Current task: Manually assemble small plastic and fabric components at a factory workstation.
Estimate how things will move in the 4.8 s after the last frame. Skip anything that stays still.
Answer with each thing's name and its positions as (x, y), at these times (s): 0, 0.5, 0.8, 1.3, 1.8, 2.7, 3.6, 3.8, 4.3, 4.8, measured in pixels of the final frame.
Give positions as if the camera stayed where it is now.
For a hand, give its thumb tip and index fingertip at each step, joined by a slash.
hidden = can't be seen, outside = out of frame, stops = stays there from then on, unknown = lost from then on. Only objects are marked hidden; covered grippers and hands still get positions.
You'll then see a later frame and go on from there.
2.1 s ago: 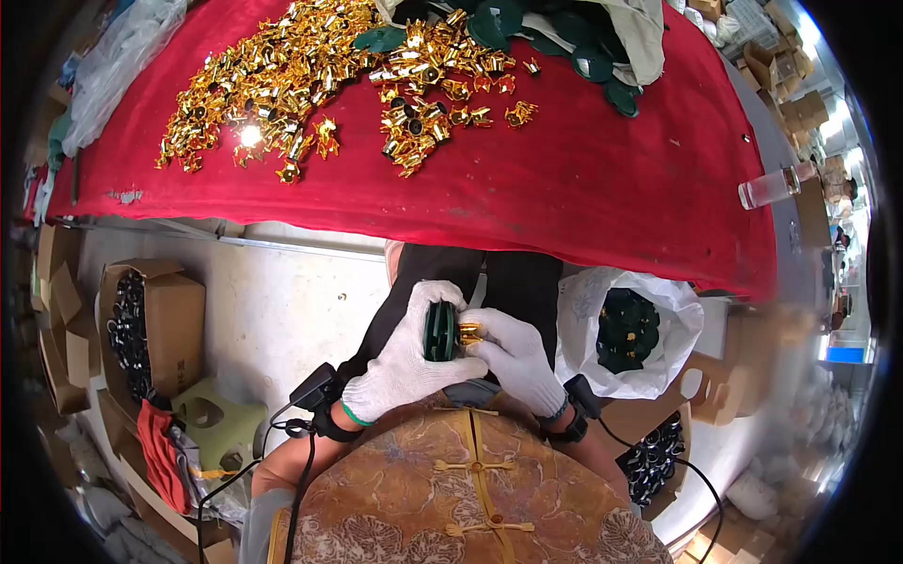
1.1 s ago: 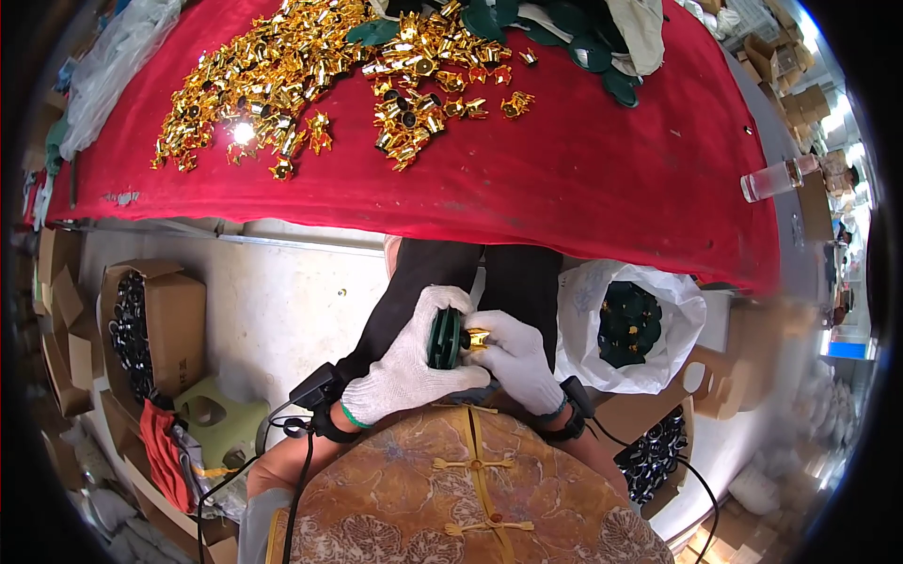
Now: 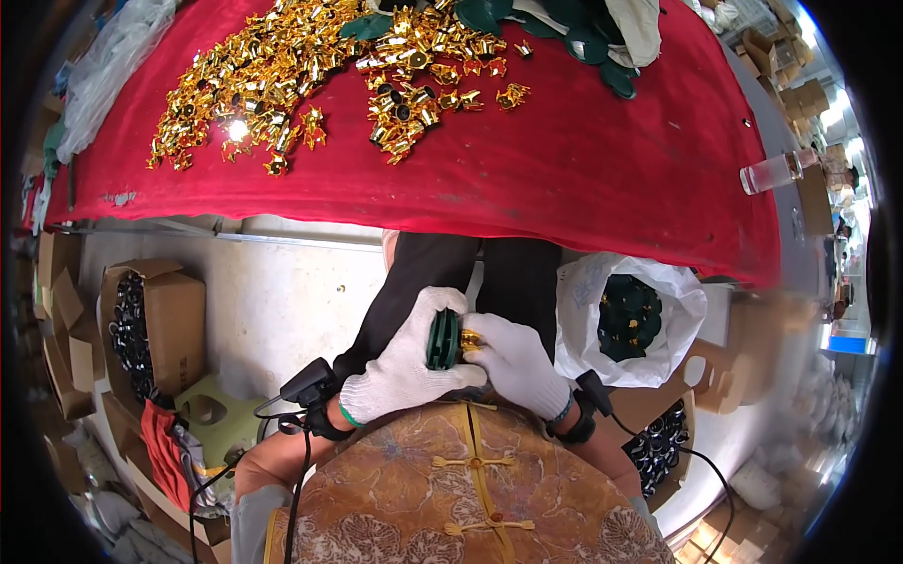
left hand: (477, 374)/(463, 314) (482, 376)/(465, 310) (484, 379)/(466, 310) (487, 382)/(468, 306) (486, 383)/(467, 308) (489, 379)/(467, 310) (470, 356)/(461, 308) (467, 356)/(463, 313) (468, 347)/(461, 303) (482, 375)/(470, 322)
right hand: (468, 353)/(462, 329) (484, 354)/(459, 330) (486, 353)/(463, 330) (482, 352)/(468, 323) (479, 354)/(463, 324) (471, 361)/(462, 323) (472, 356)/(482, 322) (456, 367)/(464, 335) (468, 355)/(480, 324) (470, 346)/(472, 359)

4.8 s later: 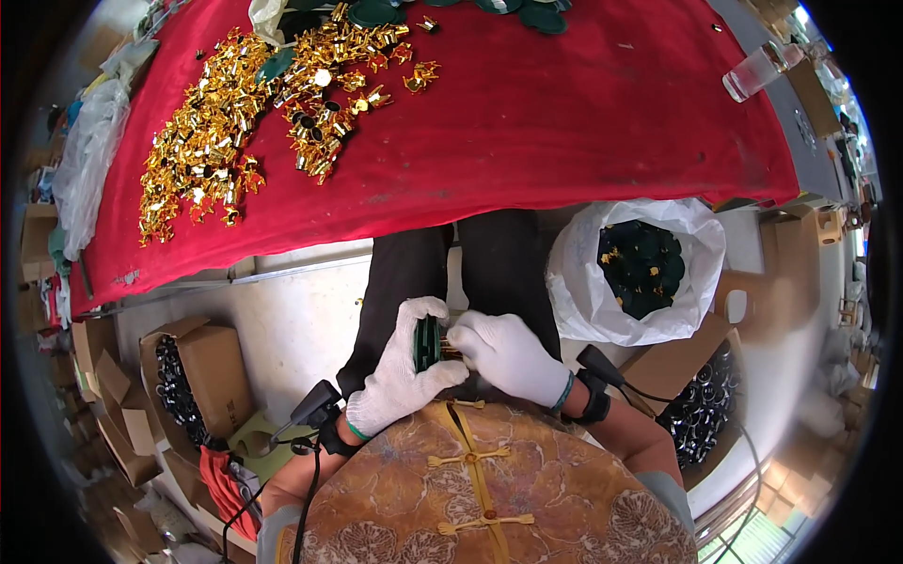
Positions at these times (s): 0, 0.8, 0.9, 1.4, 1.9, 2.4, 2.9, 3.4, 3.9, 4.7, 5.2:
stack of dark green discs: (426, 343) (418, 325) (419, 328) (413, 321) (419, 329) (414, 326) (419, 327) (424, 333) (415, 321) stops
gold pronged plastic cap: (449, 347) (446, 342) (448, 345) (446, 331) (448, 333) (450, 334) (452, 329) (444, 318) (440, 318) (449, 323) (449, 323)
left hand: (464, 365)/(440, 314) (441, 340)/(433, 303) (441, 343)/(434, 305) (441, 334)/(429, 299) (442, 337)/(440, 312) (439, 329)/(433, 305) (438, 348)/(439, 300) (461, 347)/(438, 306) (442, 328)/(433, 295) (449, 334)/(443, 299) (448, 331)/(442, 302)
right hand: (448, 337)/(458, 350) (435, 355)/(450, 325) (434, 358)/(449, 327) (436, 347)/(447, 320) (436, 348)/(451, 350) (435, 350)/(444, 324) (447, 343)/(448, 326) (443, 330)/(452, 344) (437, 343)/(437, 309) stops

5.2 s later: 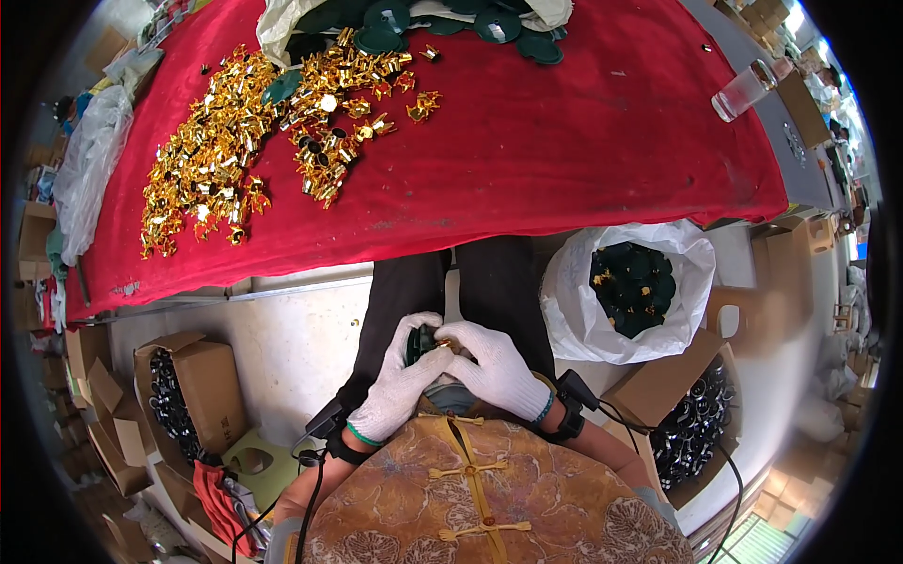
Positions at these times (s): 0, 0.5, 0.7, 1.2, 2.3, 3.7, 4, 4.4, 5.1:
stack of dark green discs: (419, 343) (420, 339) (420, 340) (420, 340) (421, 338) (425, 349) (434, 355) (421, 340) (418, 341)
gold pronged plastic cap: (449, 344) (451, 341) (451, 341) (450, 340) (452, 340) (444, 347) (451, 354) (443, 358) (440, 360)
left hand: (448, 352)/(442, 325) (444, 344)/(440, 322) (444, 343)/(441, 322) (444, 343)/(440, 324) (443, 343)/(440, 322) (455, 360)/(446, 327) (463, 366)/(449, 320) (436, 343)/(443, 320) (432, 337)/(445, 318)
right hand: (440, 359)/(441, 336) (441, 353)/(439, 334) (440, 353)/(440, 333) (441, 354)/(440, 333) (439, 352)/(440, 332) (444, 352)/(444, 345) (450, 341)/(446, 353) (439, 362)/(442, 343) (436, 372)/(443, 346)

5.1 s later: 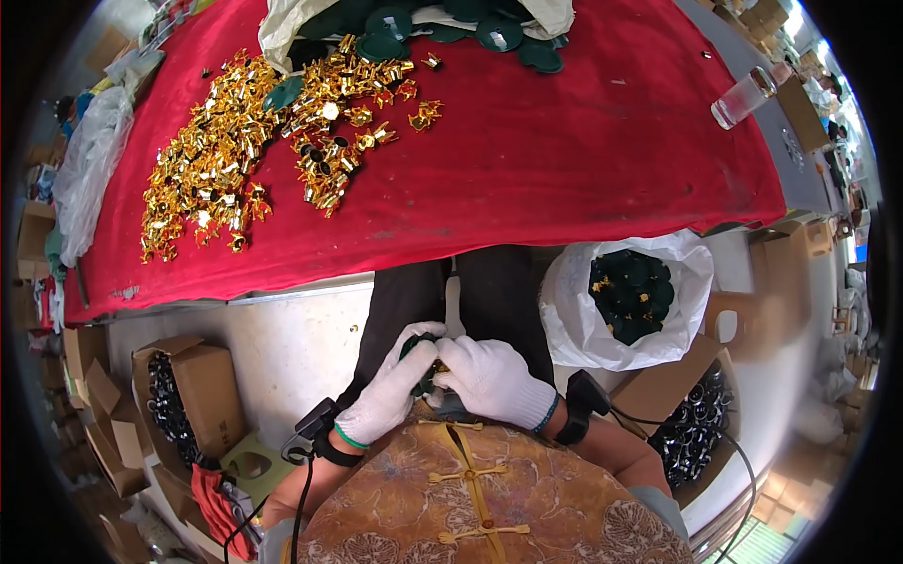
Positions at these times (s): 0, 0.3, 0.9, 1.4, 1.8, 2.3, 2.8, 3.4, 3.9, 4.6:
stack of dark green discs: (418, 350) (429, 364) (423, 358) (429, 354) (416, 348) stops
gold pronged plastic cap: (439, 368) (449, 364) (446, 361) (448, 354) (443, 348) (445, 352) stops
left hand: (432, 345)/(444, 326) (456, 372)/(446, 324) (452, 366)/(447, 332) (461, 368)/(448, 329) (446, 358)/(438, 326) (446, 355)/(442, 329) (438, 345)/(441, 329) stops
right hand: (436, 380)/(442, 354) (448, 335)/(450, 375) (435, 374)/(448, 366) (447, 349)/(444, 361) (445, 357)/(448, 339) (442, 362)/(444, 349) (438, 367)/(441, 350) (434, 372)/(448, 358) (435, 366)/(441, 353) (436, 363)/(447, 355)

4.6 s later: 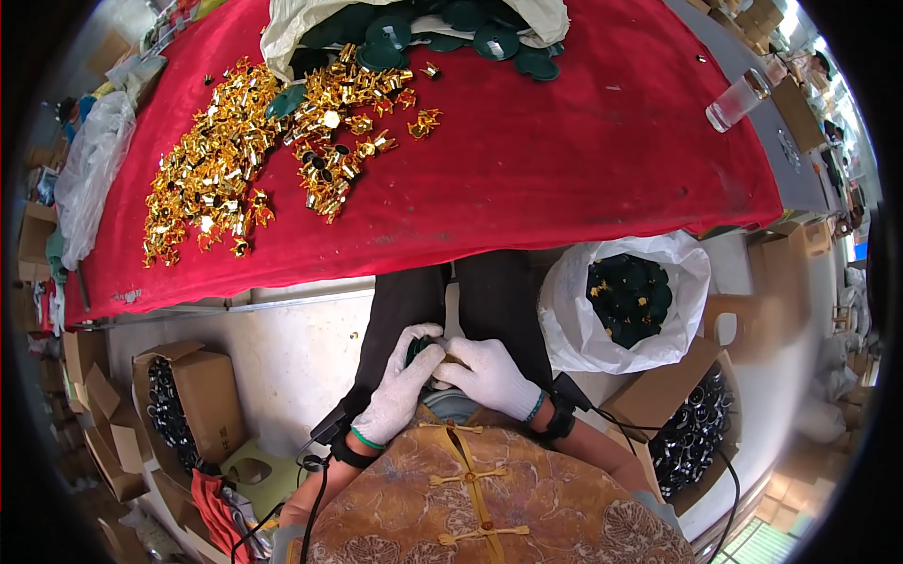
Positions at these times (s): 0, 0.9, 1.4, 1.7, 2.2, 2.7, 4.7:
stack of dark green discs: (419, 348) (414, 345) (419, 343) (423, 340) (434, 360) (418, 346) (428, 349)
gold pronged plastic cap: (447, 358) (439, 362) (442, 338) hidden hidden hidden hidden
left hand: (437, 352)/(440, 334) (433, 342)/(437, 327) (447, 349)/(438, 321) (442, 344)/(443, 324) (457, 362)/(447, 327) (441, 351)/(434, 326) (456, 357)/(446, 330)
right hand: (437, 367)/(448, 359) (429, 376)/(442, 353) (439, 348)/(451, 335) (435, 368)/(443, 341) (448, 338)/(442, 355) (432, 360)/(444, 345) (449, 338)/(448, 363)

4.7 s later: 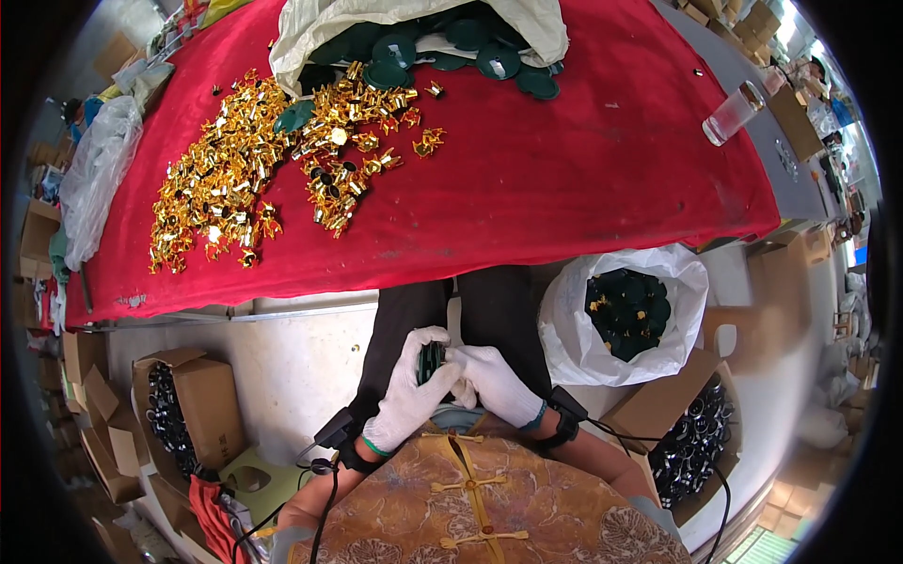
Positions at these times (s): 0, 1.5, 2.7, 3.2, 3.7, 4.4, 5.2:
stack of dark green discs: (430, 361) (438, 386) (415, 354) stops
gold pronged plastic cap: hidden (457, 378) (436, 374) stops
left hand: (457, 369)/(448, 343) (456, 386)/(454, 353) (431, 352)/(429, 335) (443, 367)/(437, 347) (435, 353)/(435, 341) (432, 354)/(437, 345) (426, 350)/(438, 342)
right hand: (451, 351)/(449, 374) (453, 364)/(452, 385) (433, 388)/(443, 360) (439, 371)/(449, 392) (445, 368)/(450, 360) (437, 386)/(436, 343) (439, 388)/(438, 340)

